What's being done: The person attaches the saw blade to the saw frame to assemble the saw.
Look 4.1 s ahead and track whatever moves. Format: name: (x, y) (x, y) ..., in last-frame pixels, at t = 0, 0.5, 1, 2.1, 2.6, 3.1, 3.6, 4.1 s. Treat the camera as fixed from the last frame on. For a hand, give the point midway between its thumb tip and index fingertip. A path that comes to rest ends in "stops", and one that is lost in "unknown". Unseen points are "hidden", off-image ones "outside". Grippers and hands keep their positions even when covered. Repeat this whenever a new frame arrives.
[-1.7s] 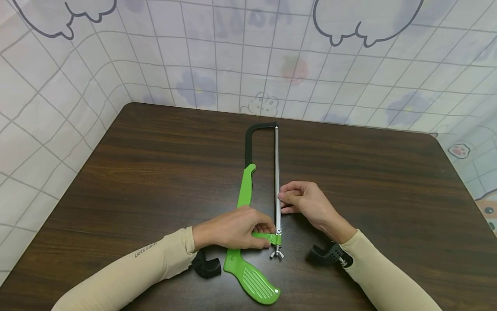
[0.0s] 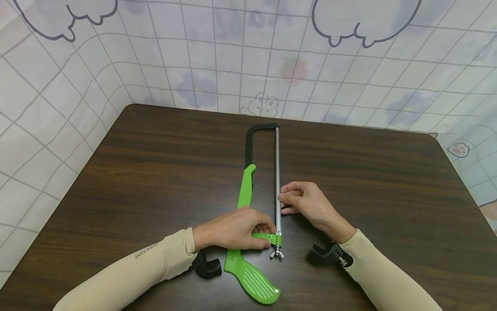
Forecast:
right hand: (278, 194) (277, 195) (277, 195) (281, 195) (284, 201) (286, 217) (285, 241) (285, 255)

